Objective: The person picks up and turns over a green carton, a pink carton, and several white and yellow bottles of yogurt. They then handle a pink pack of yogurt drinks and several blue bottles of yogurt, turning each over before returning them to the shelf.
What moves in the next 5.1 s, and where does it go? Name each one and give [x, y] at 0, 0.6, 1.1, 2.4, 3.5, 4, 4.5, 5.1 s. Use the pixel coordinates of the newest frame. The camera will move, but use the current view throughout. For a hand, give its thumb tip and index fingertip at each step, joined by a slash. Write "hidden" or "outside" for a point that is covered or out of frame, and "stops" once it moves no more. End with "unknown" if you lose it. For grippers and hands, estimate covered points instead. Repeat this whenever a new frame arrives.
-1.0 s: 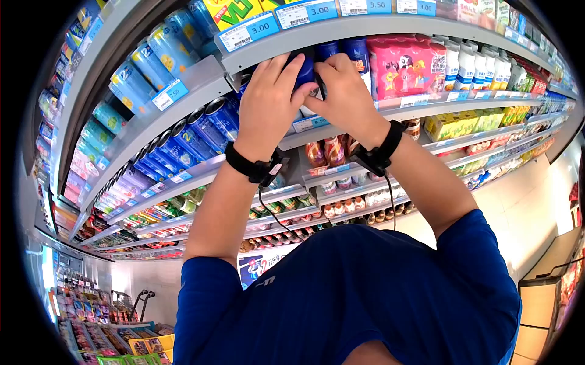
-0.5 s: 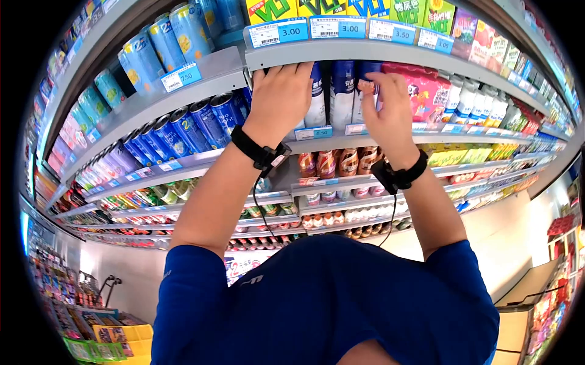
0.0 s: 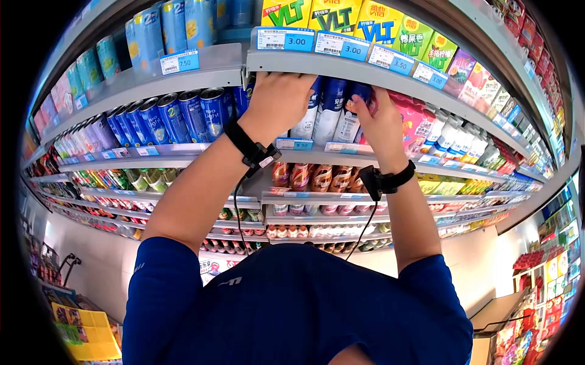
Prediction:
blue and white yogurt bottle: [351, 115] [371, 115] [386, 165] [393, 125] [359, 123] [369, 113] [382, 101] [382, 101]
blue and white yogurt bottle: [329, 111] [329, 111] [329, 111] [329, 111] [329, 111] [335, 106] [341, 119] [354, 152]
left hand: [303, 86]/[315, 68] [351, 148]/[346, 116] [373, 191]/[378, 164] [369, 143]/[369, 111] [335, 134]/[332, 106] [341, 129]/[328, 97] [338, 136]/[332, 106] [351, 196]/[344, 166]
right hand: [356, 97]/[371, 78] [365, 114]/[391, 93] [389, 147]/[385, 133] [383, 138]/[402, 107] [349, 93]/[350, 75] [340, 113]/[351, 92] [353, 132]/[359, 114] [367, 134]/[376, 104]

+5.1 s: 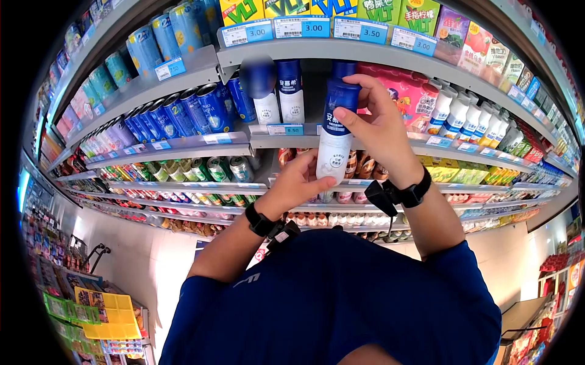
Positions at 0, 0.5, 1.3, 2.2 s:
blue and white yogurt bottle: [336, 132] [339, 146] [320, 100] [312, 89]
left hand: [335, 179]/[332, 149] [334, 189]/[344, 164] [327, 141]/[310, 111] [320, 125]/[300, 83]
right hand: [334, 111]/[345, 78] [365, 109]/[341, 75] [322, 107]/[332, 79] [316, 76]/[318, 51]

